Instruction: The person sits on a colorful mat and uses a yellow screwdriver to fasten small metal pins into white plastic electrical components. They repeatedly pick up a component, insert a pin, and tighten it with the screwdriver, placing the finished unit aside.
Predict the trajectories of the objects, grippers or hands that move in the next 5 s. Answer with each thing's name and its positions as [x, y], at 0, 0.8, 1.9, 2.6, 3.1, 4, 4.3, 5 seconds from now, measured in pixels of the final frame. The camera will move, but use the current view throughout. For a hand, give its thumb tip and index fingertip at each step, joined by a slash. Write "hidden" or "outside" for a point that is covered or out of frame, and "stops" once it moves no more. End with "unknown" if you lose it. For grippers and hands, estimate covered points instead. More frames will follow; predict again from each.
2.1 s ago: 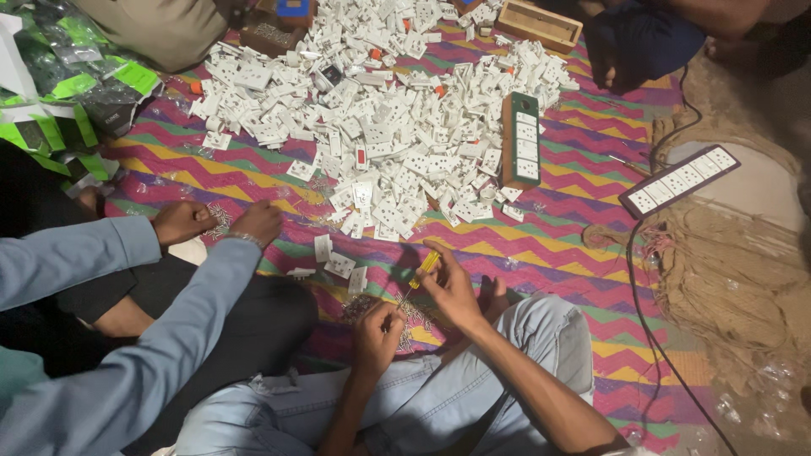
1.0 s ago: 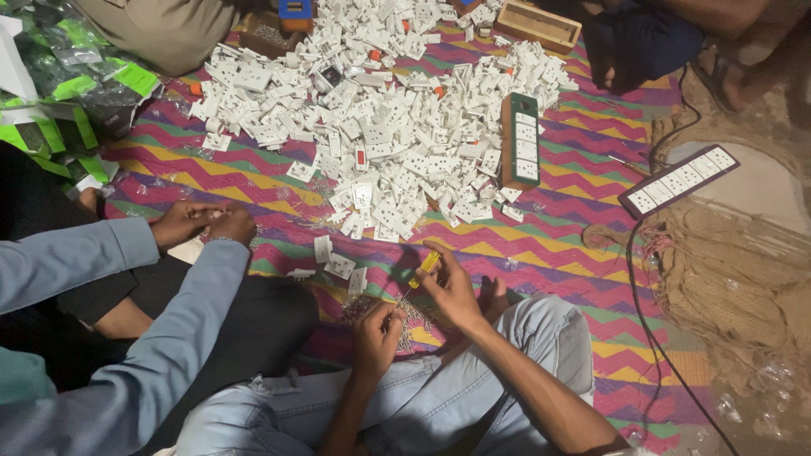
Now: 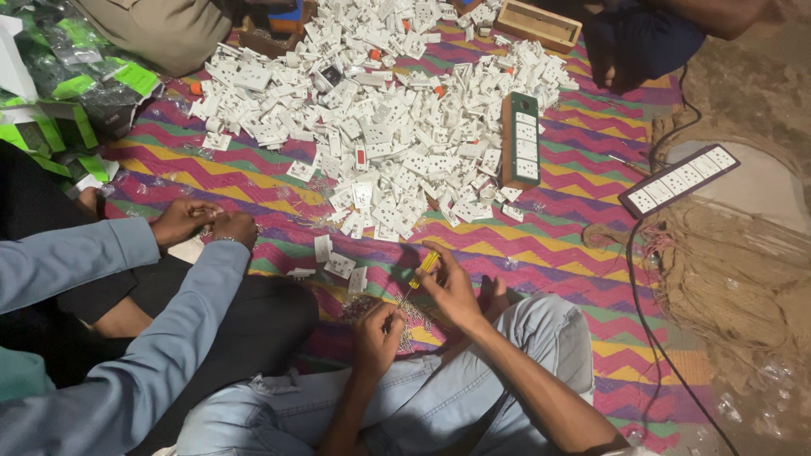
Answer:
yellow screwdriver: [422, 272] [421, 273] hidden [430, 257] [413, 285] [432, 273] [423, 271] [418, 271]
small metal pin: [398, 305] [399, 306] hidden hidden hidden hidden hidden [364, 305]
left hand: [398, 314]/[401, 315] [399, 317]/[400, 317] [269, 222]/[263, 225] [407, 300]/[403, 299] [404, 297]/[400, 293] [396, 303]/[396, 298] [393, 300]/[391, 294] [378, 298]/[381, 295]
right hand: [418, 274]/[425, 243] [417, 273]/[425, 243] [447, 239]/[448, 229] [441, 244]/[438, 228] [416, 284]/[428, 276] [434, 255]/[436, 260] [429, 258]/[421, 239] [424, 265]/[419, 250]

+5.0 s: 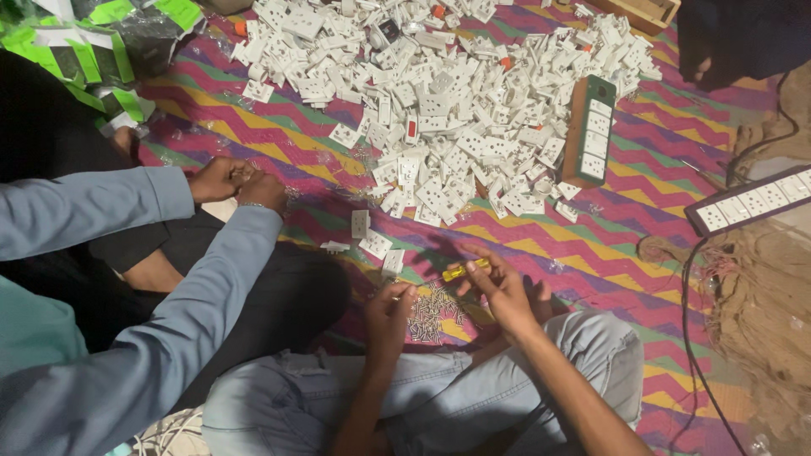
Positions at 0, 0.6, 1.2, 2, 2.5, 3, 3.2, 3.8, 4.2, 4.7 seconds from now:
yellow screwdriver: [459, 271] [458, 272] [457, 272] [457, 273] [459, 273] [458, 277] [458, 277] [455, 281] [449, 285] [448, 286]
small metal pin: [397, 298] [396, 299] [396, 299] [399, 300] [401, 301] [402, 302] [402, 302] [409, 305] stops
left hand: [412, 292]/[415, 289] [412, 291]/[414, 289] [412, 291]/[413, 290] [415, 292]/[415, 293] [417, 294]/[419, 295] [420, 296]/[420, 296] [420, 297]/[419, 296] [427, 299]/[427, 298] stops
right hand: [468, 266]/[462, 248] [468, 266]/[462, 244] [468, 267]/[461, 245] [468, 267]/[462, 246] [467, 266]/[462, 246] [465, 271]/[460, 251] [465, 272]/[460, 251] [460, 274]/[456, 255] [456, 278]/[452, 258] [453, 281]/[449, 261]

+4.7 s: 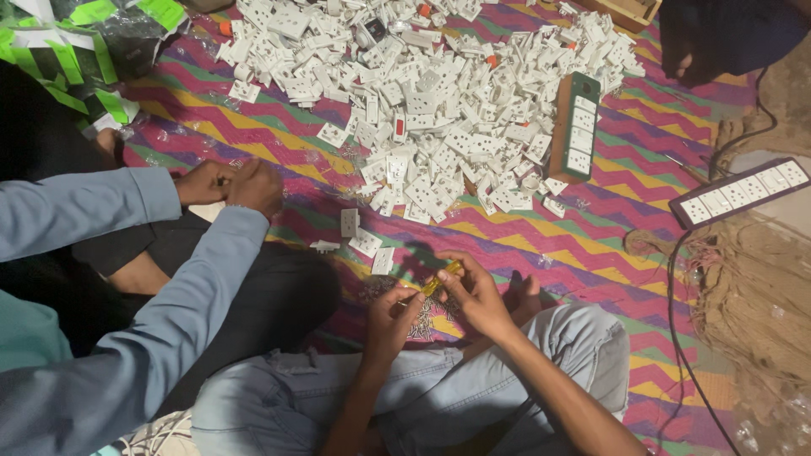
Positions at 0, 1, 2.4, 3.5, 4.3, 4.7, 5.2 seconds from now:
yellow screwdriver: [436, 282] [442, 272] [446, 280] [437, 320] [424, 307] [424, 305] [427, 313]
left hand: [421, 297]/[422, 297] [426, 286]/[425, 287] [394, 279]/[369, 263] [426, 340]/[421, 317] [420, 315]/[429, 304] [416, 316]/[427, 306] [413, 320]/[424, 308]
right hand: [441, 277]/[437, 258] [448, 265]/[446, 245] [440, 281]/[434, 261] [427, 318]/[425, 300] outside outside outside

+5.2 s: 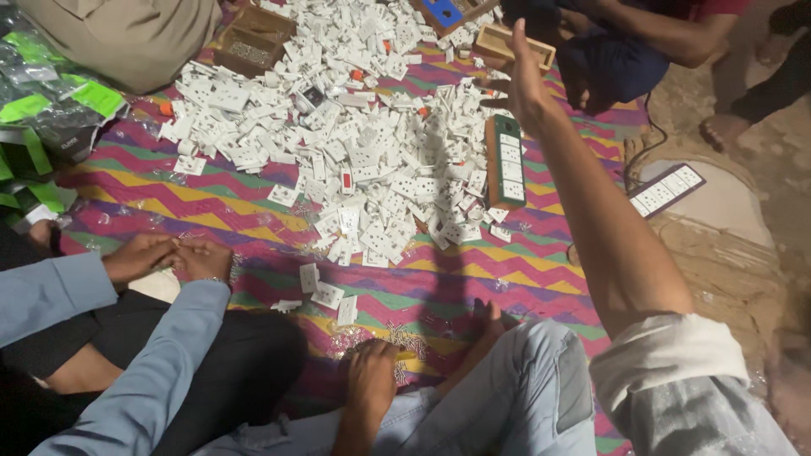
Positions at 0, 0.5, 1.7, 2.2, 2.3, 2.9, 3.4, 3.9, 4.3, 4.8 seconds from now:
left hand: [388, 366]/[397, 351] [389, 372]/[398, 350] [400, 374]/[394, 359] [401, 373]/[395, 358] [400, 371]/[395, 354] [400, 359]/[398, 337] [401, 360]/[396, 346] [398, 358]/[397, 337] [400, 356]/[399, 333] [404, 362]/[403, 337]
right hand: [521, 13]/[504, 30] [539, 18]/[519, 32] [413, 242]/[433, 197] [422, 230]/[434, 205] [421, 227]/[442, 192] [418, 223]/[438, 197] [428, 225]/[438, 203] [423, 225]/[442, 201] [441, 243]/[444, 228] [453, 243]/[460, 223]

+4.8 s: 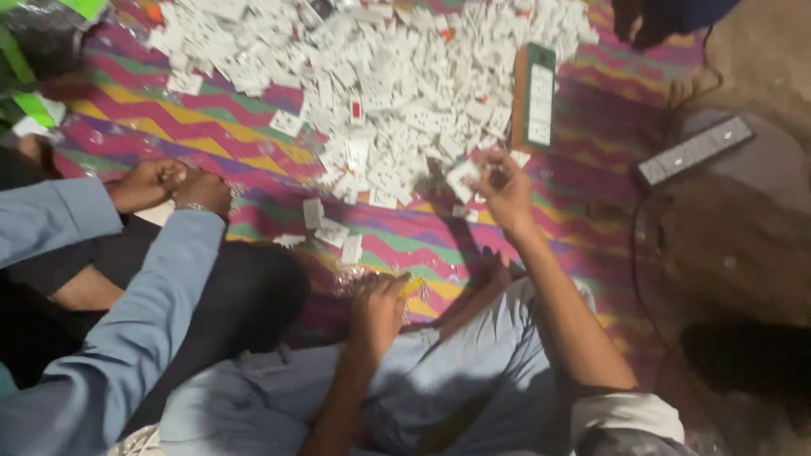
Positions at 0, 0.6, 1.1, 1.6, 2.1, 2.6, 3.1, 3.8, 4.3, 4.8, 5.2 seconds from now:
white plastic socket component: [464, 179] [444, 200] [414, 231] [422, 234] [433, 216] [454, 214] stops
left hand: [406, 299]/[407, 276] [402, 289]/[400, 278] [408, 300]/[404, 293] [413, 299]/[412, 291] [408, 306]/[413, 292] [409, 311]/[414, 294] [410, 299]/[408, 289] [408, 294]/[408, 282] [403, 288]/[402, 280] [401, 285]/[394, 279] [411, 305]/[391, 275]
right hand: [467, 183]/[476, 161] [446, 209]/[434, 181] [427, 235]/[411, 219] [431, 242]/[428, 223] [442, 211]/[447, 201] [485, 164]/[490, 145] [437, 210]/[438, 196] [428, 215]/[428, 211] [415, 281]/[413, 268] [398, 282]/[397, 271] [398, 285]/[399, 270]

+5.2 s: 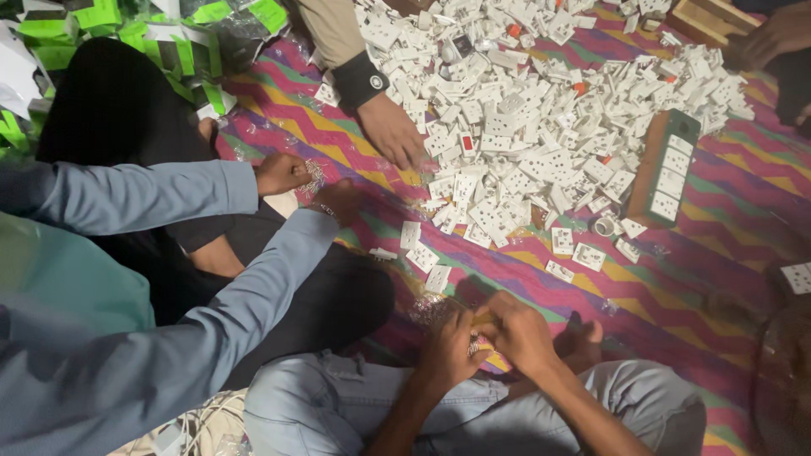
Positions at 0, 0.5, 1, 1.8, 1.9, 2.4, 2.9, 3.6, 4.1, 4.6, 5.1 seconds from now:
yellow screwdriver: [483, 322] [476, 325] [481, 308] [470, 299] [460, 293] [488, 294] [467, 290] [498, 353] [528, 297] [481, 335] [462, 331]
left hand: [488, 351]/[474, 314] [487, 341]/[471, 303] [475, 335]/[461, 314] [466, 314]/[475, 307] [467, 316]/[475, 306] [501, 330]/[498, 312] [502, 333]/[486, 307] [523, 455]/[487, 393] [491, 346]/[464, 291] [469, 317]/[505, 332] [464, 307]/[499, 325]
right hand: [480, 327]/[485, 312] [474, 326]/[476, 314] [486, 308]/[492, 303] [467, 330]/[464, 306] [460, 346]/[454, 314] [472, 313]/[458, 303] [469, 320]/[450, 313] [483, 358]/[459, 350] [504, 309]/[504, 299] [469, 340]/[470, 353] [449, 355]/[461, 354]

